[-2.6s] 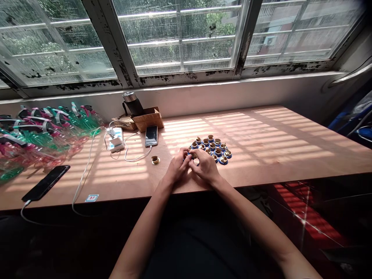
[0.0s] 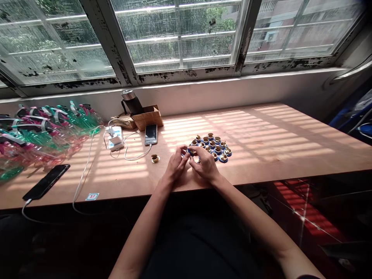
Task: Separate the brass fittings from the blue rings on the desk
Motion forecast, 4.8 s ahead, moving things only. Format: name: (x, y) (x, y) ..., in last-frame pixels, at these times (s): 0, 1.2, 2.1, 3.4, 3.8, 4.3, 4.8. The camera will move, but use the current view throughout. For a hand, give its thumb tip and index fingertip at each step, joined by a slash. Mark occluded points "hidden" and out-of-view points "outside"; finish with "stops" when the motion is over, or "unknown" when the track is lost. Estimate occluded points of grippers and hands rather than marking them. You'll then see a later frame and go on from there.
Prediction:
brass fitting: (191, 152) (190, 153) (159, 147) (163, 148) (176, 154) (182, 158) (183, 157)
left hand: (189, 154)/(188, 149) (187, 155)/(188, 152) (158, 141)/(160, 140) (156, 142)/(162, 146) (172, 142)/(179, 155) (181, 146)/(186, 156) (181, 149)/(185, 156)
right hand: (192, 158)/(187, 148) (189, 162)/(187, 154) (185, 159)/(184, 153) (187, 157)/(182, 152) (181, 161)/(178, 157) (184, 164)/(183, 164) (185, 161)/(186, 162)

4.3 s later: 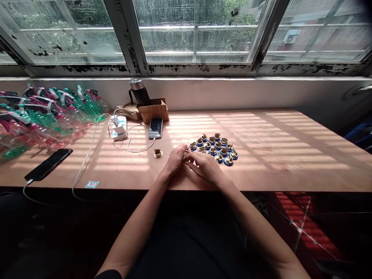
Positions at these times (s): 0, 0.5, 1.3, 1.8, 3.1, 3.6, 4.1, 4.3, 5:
brass fitting: (186, 156) (188, 155) (178, 145) (173, 144) (165, 149) stops
left hand: (187, 144)/(191, 154) (187, 147)/(189, 154) (174, 141)/(179, 145) (175, 143)/(175, 141) (166, 151)/(166, 143) (159, 152)/(165, 144) (168, 150)/(166, 146) (167, 149)/(166, 146) (167, 149)/(165, 141)
right hand: (187, 162)/(187, 162) (189, 159)/(190, 160) (189, 163)/(190, 164) (188, 167)/(189, 168) (205, 163)/(206, 162) (205, 164)/(205, 165) (205, 164)/(204, 164) (204, 164)/(205, 164) (201, 167)/(204, 164)

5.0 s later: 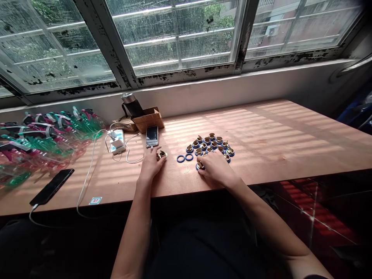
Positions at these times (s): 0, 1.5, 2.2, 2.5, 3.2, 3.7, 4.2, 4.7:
brass fitting: (201, 164) (191, 155) (192, 155) (192, 154) (193, 153) stops
blue ring: (199, 167) (190, 158) (190, 156) (190, 155) (191, 153) stops
left hand: (165, 156)/(162, 148) (192, 157)/(190, 160) (190, 155)/(190, 155) (192, 155)/(190, 149) stops
right hand: (200, 169)/(202, 165) (194, 162)/(188, 154) (195, 159)/(187, 152) stops

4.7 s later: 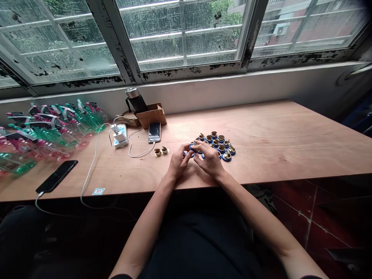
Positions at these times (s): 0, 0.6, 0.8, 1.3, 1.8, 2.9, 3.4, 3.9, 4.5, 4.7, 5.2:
brass fitting: (195, 146) (195, 147) (194, 148) (192, 150) (192, 151) (194, 151) (182, 147) (165, 147) (163, 145) stops
blue ring: (193, 147) (193, 148) (193, 149) (192, 152) (192, 151) (195, 148) (195, 145) (191, 158) (178, 147) (179, 150) (182, 154)
left hand: (193, 152)/(193, 146) (194, 153)/(192, 146) (191, 151)/(192, 147) (190, 151)/(190, 146) (189, 151)/(192, 147) (193, 155)/(192, 149) (180, 147)/(181, 143) (163, 143)/(165, 138) (169, 141)/(161, 141) stops
right hand: (197, 154)/(191, 149) (199, 154)/(192, 148) (200, 154)/(191, 149) (193, 155)/(186, 149) (194, 154)/(188, 149) (198, 153)/(190, 148) (198, 149)/(194, 142) (191, 156)/(191, 153) (181, 150)/(179, 147) (183, 153)/(180, 152) (184, 157)/(181, 152)

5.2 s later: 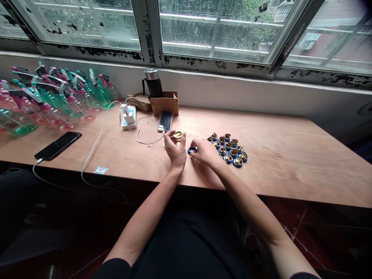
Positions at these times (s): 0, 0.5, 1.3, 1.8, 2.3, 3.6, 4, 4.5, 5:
brass fitting: (178, 136) (178, 136) (191, 137) (199, 146) (200, 149) (169, 144) stops
left hand: (185, 133)/(176, 132) (185, 133)/(176, 132) (192, 135)/(192, 131) (198, 139)/(199, 149) (200, 144)/(201, 151) (173, 147)/(171, 142) (172, 148)/(172, 143) (174, 150)/(179, 139) (176, 148)/(174, 142)
right hand: (193, 153)/(191, 147) (193, 150)/(189, 145) (200, 149)/(198, 144) (198, 155)/(199, 155) (201, 156)/(202, 159) (196, 163)/(197, 165) (196, 163)/(197, 165) (197, 162)/(198, 161) (207, 142)/(201, 139)

